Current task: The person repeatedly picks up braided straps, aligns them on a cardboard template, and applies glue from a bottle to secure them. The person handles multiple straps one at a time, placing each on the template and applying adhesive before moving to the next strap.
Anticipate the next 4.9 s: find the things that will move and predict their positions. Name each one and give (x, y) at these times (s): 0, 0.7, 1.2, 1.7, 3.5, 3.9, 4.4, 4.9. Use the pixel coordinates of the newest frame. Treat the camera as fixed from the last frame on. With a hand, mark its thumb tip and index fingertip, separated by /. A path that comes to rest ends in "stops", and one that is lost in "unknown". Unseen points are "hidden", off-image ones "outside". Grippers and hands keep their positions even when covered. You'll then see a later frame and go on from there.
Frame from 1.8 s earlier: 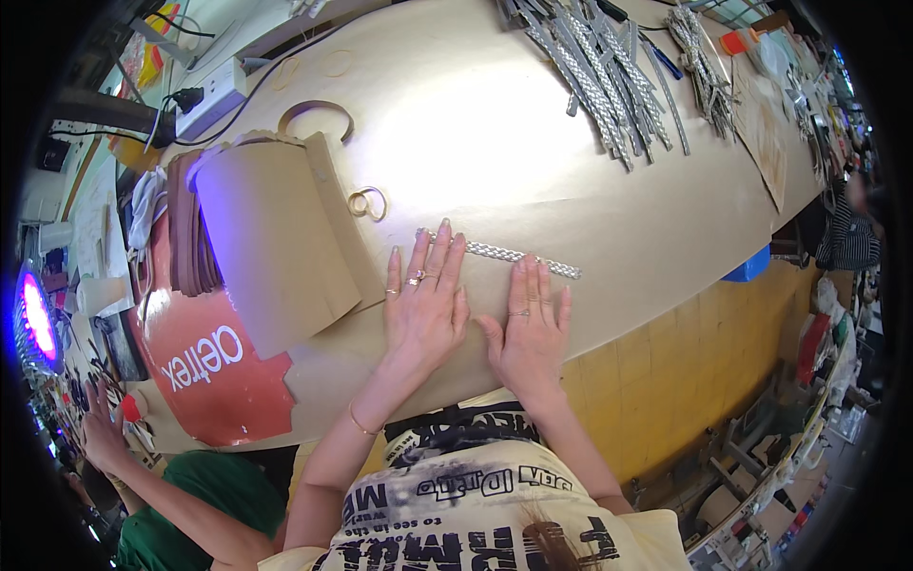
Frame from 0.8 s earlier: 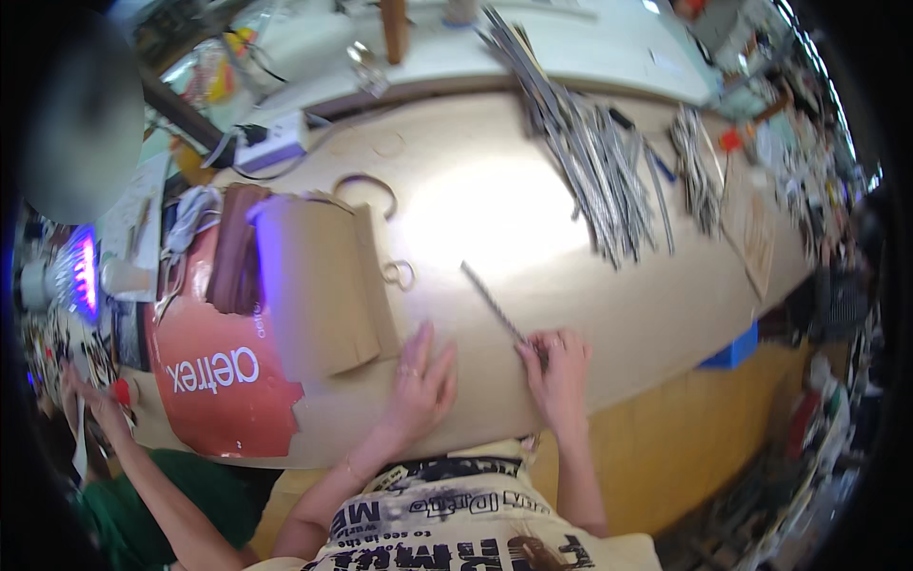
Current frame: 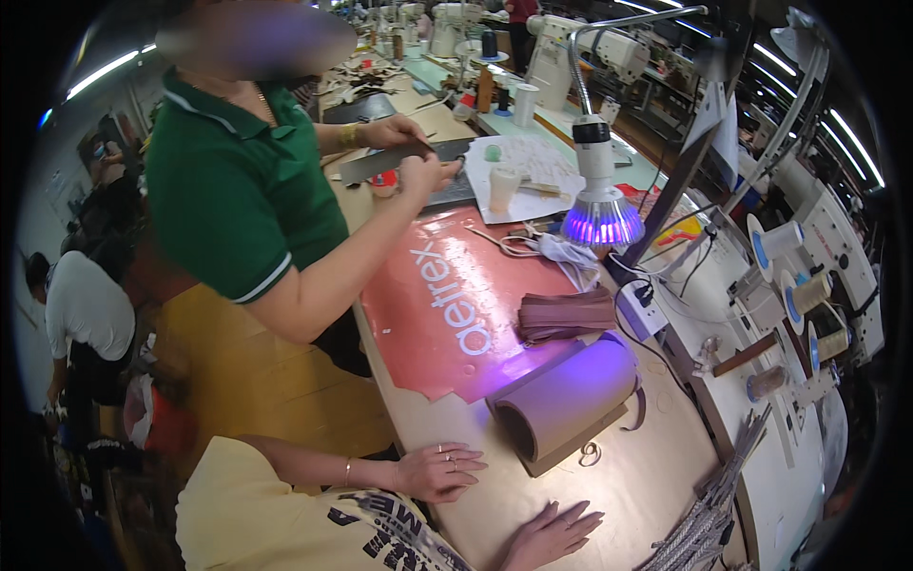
silver braided strap: hidden hidden hidden (672, 547) (607, 526) stops
left hand: (462, 486)/(472, 479) (458, 480)/(465, 474) (452, 479)/(460, 475) (449, 481)/(460, 480) (457, 467)/(470, 460) (456, 462)/(470, 454) (458, 465)/(470, 460) (462, 448)/(474, 438)
right hand: (553, 505)/(588, 505) (610, 524)/(633, 522) (639, 557)/(656, 563) (648, 565)/(645, 567) (680, 541)/(697, 545) (677, 566)/(681, 566) outside outside/(672, 570)

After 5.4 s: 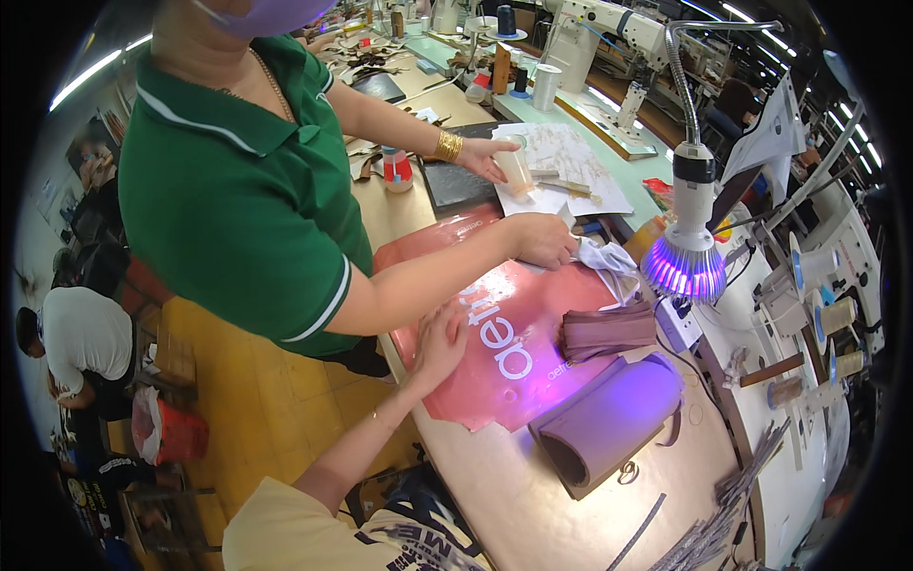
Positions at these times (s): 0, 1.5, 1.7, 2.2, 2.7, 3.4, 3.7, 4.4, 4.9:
silver braided strap: (638, 535) (638, 535) (638, 535) (638, 535) (638, 535) (638, 535) (638, 535) (577, 569) (577, 569)
glue bottle with red label and blue cap: (397, 168) (391, 156) (380, 158) (415, 183) (443, 204) (572, 558) outside outside (672, 557)
left hand: (466, 320)/(468, 308) (523, 112)/(518, 117) (533, 110)/(530, 108) (465, 108)/(455, 100) (475, 230)/(462, 223) (587, 548)/(589, 539) outside (561, 569)/(601, 554) outside/(595, 557)
right hand: (692, 561)/(690, 558) (706, 524)/(709, 522) (711, 515)/(716, 513) (723, 494)/(730, 492) (717, 536)/(727, 528) (550, 558)/(607, 561) outside outside (658, 537)/(670, 543)

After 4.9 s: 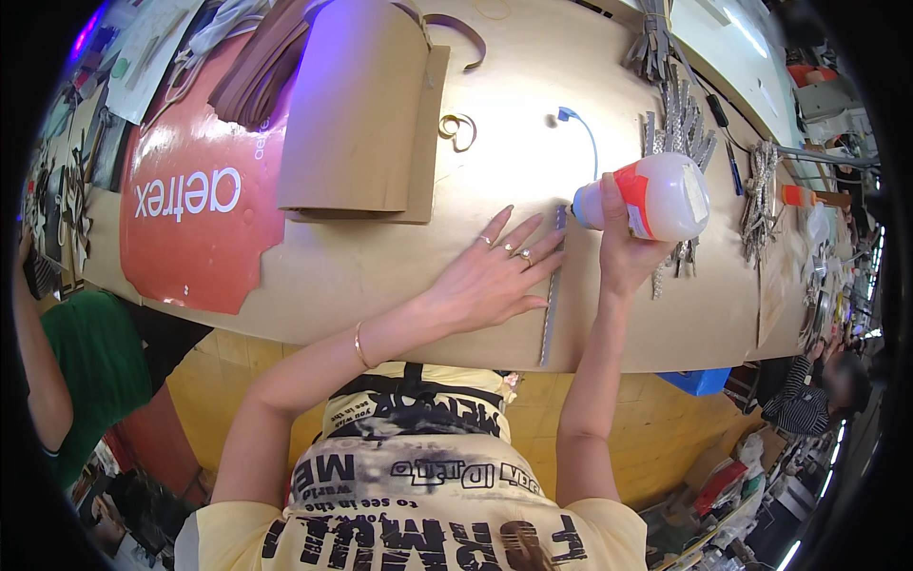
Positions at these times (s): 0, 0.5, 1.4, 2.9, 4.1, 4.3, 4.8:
silver braided strap: (553, 283) (554, 284) (244, 68) (545, 254) stops
glue bottle with red label and blue cap: (645, 198) (672, 213) (678, 220) (684, 238) (673, 245) (662, 218) (614, 149)
left hand: (540, 303)/(559, 253) (539, 301)/(568, 277) (271, 92)/(265, 67) (533, 228)/(527, 186) (516, 255)/(535, 224) (527, 267)/(539, 231) (534, 277)/(544, 231)
right hand: (601, 178)/(631, 173) (666, 195)/(677, 189) (693, 222)/(676, 203) (663, 219)/(696, 209) (656, 228)/(686, 217) (618, 196)/(662, 185) (561, 137)/(586, 129)

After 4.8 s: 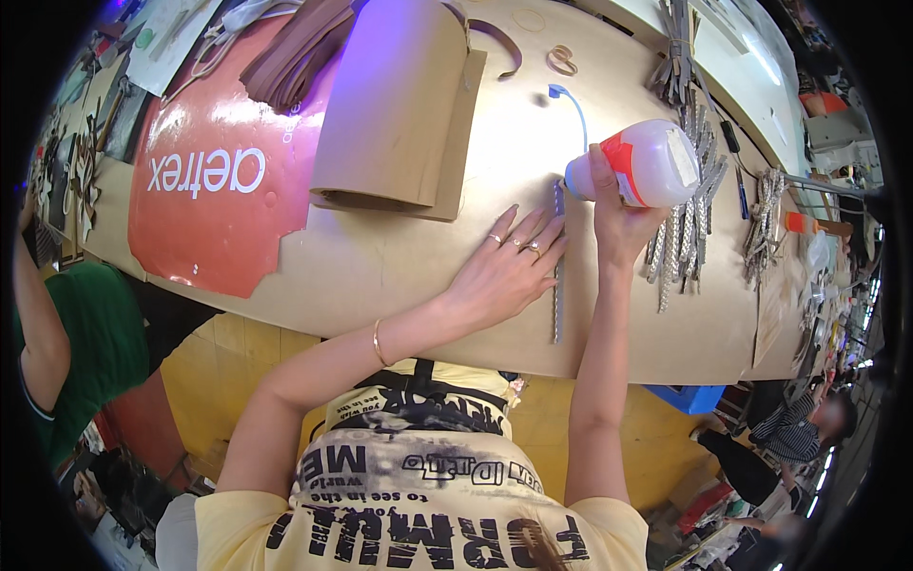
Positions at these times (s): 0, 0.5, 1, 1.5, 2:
glue bottle with red label and blue cap: (636, 167) (633, 161) (638, 162) (633, 164) (633, 189)
left hand: (548, 283)/(561, 239) (548, 284)/(561, 241) (550, 284)/(563, 240) (549, 308)/(563, 272) (544, 344)/(560, 302)
right hand: (588, 150)/(611, 145) (590, 147)/(613, 138) (607, 142)/(626, 138) (586, 151)/(611, 143) (588, 175)/(614, 166)

